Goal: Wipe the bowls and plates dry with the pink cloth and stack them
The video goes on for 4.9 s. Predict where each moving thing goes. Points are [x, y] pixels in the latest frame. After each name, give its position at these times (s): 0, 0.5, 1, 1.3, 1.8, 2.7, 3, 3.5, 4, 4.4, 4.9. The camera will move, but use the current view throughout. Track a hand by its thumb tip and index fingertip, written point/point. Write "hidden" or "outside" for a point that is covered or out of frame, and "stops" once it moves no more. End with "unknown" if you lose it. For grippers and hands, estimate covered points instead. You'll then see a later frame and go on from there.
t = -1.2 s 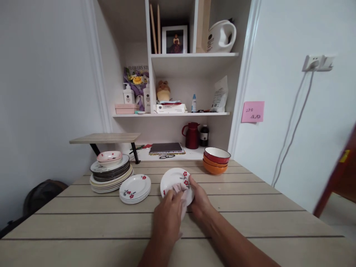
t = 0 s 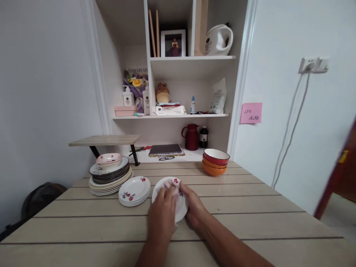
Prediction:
small white plate with red flowers: [170, 199] [172, 197] [179, 192] [173, 201] [168, 209] [181, 189] [185, 183] [177, 190] [178, 188] [174, 194] [173, 196]
pink cloth: [171, 191] [180, 199] [168, 191] [182, 203] [160, 188] [180, 204] [187, 209] [178, 189] [180, 190] [173, 182] [175, 188]
left hand: [171, 197]/[173, 189] [180, 203]/[184, 195] [169, 195]/[170, 187] [183, 207]/[187, 199] [162, 191]/[160, 183] unknown
right hand: [179, 181]/[174, 184] [182, 180]/[176, 185] [187, 177]/[180, 180] [182, 180]/[177, 186] [172, 187]/[168, 190] [184, 179]/[184, 176] [190, 176]/[189, 175] [183, 180]/[182, 178] [185, 176]/[183, 179] [183, 177]/[178, 178] [181, 178]/[177, 181]

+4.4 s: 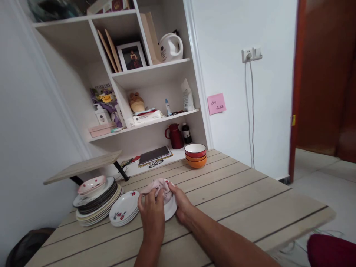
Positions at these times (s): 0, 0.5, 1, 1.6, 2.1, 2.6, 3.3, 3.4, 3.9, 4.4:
small white plate with red flowers: [162, 200] [160, 203] [158, 207] [157, 209] [157, 207] [161, 203] [158, 209] [158, 214] [163, 202] [161, 199]
pink cloth: [160, 189] [162, 195] [162, 197] [163, 200] [166, 203] [167, 206] [166, 204] [165, 207] [167, 197] [164, 196]
left hand: [159, 199]/[162, 190] [161, 204]/[167, 195] [164, 205]/[168, 198] [163, 206]/[167, 199] [165, 213]/[170, 204] [164, 215]/[168, 205] [163, 216]/[169, 204] [162, 214]/[167, 202] [151, 209]/[147, 199] [152, 195]/[159, 185]
right hand: [167, 182]/[164, 184] [164, 184]/[163, 187] [163, 186]/[161, 190] [162, 188]/[160, 193] [163, 187]/[159, 196] [165, 186]/[159, 195] [162, 190]/[159, 197] [159, 192]/[157, 198] [168, 186]/[161, 189] [168, 185]/[164, 187]

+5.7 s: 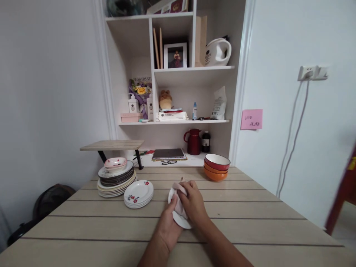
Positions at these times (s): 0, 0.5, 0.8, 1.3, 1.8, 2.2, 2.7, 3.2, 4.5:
small white plate with red flowers: [181, 206] [169, 198] [178, 205] [176, 205] [168, 200] [175, 203] [179, 207] [170, 203] [173, 205]
pink cloth: [179, 194] [175, 196] [175, 190] [172, 195] [171, 200] [179, 191] [174, 192] [170, 202] [172, 199]
left hand: [177, 195]/[184, 191] [165, 192]/[172, 188] [169, 192]/[181, 189] [168, 192]/[180, 189] [161, 193]/[172, 187] [165, 194]/[175, 187] [168, 194]/[182, 190] [162, 194]/[173, 189] [167, 193]/[177, 190]
right hand: [179, 192]/[175, 189] [175, 204]/[172, 198] [178, 197]/[172, 187] [175, 202]/[168, 194] [173, 208]/[167, 202] [179, 196]/[176, 190] [174, 199]/[170, 190] [171, 208]/[166, 203] [172, 208]/[169, 200]

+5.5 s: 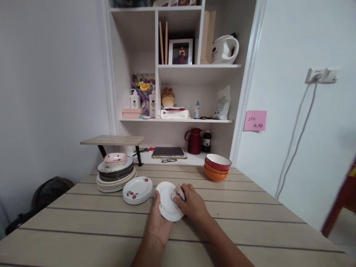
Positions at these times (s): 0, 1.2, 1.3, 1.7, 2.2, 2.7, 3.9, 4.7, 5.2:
small white plate with red flowers: [170, 201] [178, 209] [175, 207] [173, 205] [165, 200] [167, 202] [176, 207] [169, 203] [178, 210]
pink cloth: [178, 194] [173, 193] [175, 192] [167, 199] [170, 200] [176, 197] [176, 193] [176, 198] [175, 193]
left hand: [162, 191]/[173, 187] [169, 193]/[179, 190] [166, 193]/[175, 188] [163, 192]/[173, 188] [157, 191]/[167, 184] [160, 191]/[169, 186] [168, 192]/[177, 189] [163, 192]/[171, 188] [170, 193]/[180, 191]
right hand: [177, 199]/[178, 194] [174, 200]/[171, 185] [176, 197]/[175, 187] [169, 208]/[164, 202] [171, 207]/[166, 202] [176, 201]/[173, 197] [176, 196]/[174, 192] [175, 201]/[174, 198] [175, 196]/[173, 192]

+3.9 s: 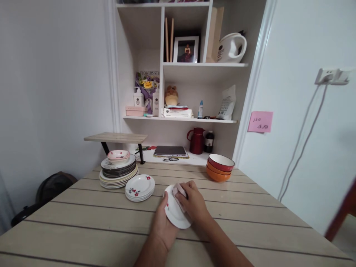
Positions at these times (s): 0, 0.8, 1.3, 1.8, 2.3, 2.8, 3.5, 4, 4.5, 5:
small white plate with red flowers: [178, 206] [171, 202] [180, 208] [177, 207] [167, 202] [172, 204] [171, 202] [180, 209] [170, 203] [171, 203]
pink cloth: [179, 192] [178, 197] [177, 191] [172, 197] [174, 202] [178, 197] [178, 198] [177, 193] [172, 203] [176, 196]
left hand: [170, 191]/[180, 188] [165, 190]/[173, 187] [172, 191]/[182, 189] [169, 190]/[179, 188] [163, 191]/[170, 186] [167, 191]/[175, 188] [165, 191]/[173, 186] [174, 192]/[183, 191] [166, 191]/[174, 188] [165, 192]/[172, 186]
right hand: [178, 195]/[176, 191] [177, 200]/[176, 196] [177, 195]/[175, 191] [172, 205]/[168, 200] [172, 206]/[171, 204] [177, 199]/[177, 197] [177, 200]/[176, 198] [178, 196]/[176, 193] [172, 208]/[169, 204] [176, 201]/[174, 198]

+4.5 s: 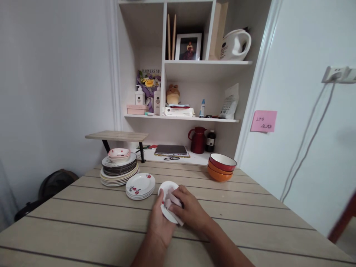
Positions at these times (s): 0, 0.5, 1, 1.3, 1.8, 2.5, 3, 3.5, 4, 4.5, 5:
small white plate with red flowers: [171, 202] [171, 201] [181, 208] [172, 203] [174, 205] [171, 203] [175, 205] [180, 204] [175, 203] [180, 205] [176, 204]
pink cloth: [173, 202] [176, 195] [180, 191] [171, 198] [177, 195] [175, 196] [179, 195] [178, 191] [174, 195] [178, 189] [171, 191]
left hand: [167, 190]/[174, 187] [165, 190]/[173, 185] [173, 192]/[181, 189] [167, 191]/[174, 187] [167, 191]/[175, 187] [164, 190]/[172, 186] [168, 191]/[175, 187] [169, 189]/[179, 186] [166, 189]/[175, 186] [170, 189]/[180, 186] [168, 189]/[175, 185]
right hand: [172, 207]/[170, 203] [177, 200]/[175, 196] [179, 194]/[177, 190] [172, 206]/[169, 202] [177, 199]/[176, 196] [175, 203]/[173, 200] [179, 198]/[178, 196] [177, 193]/[175, 190] [175, 202]/[172, 199] [178, 192]/[176, 187] [175, 199]/[166, 188]

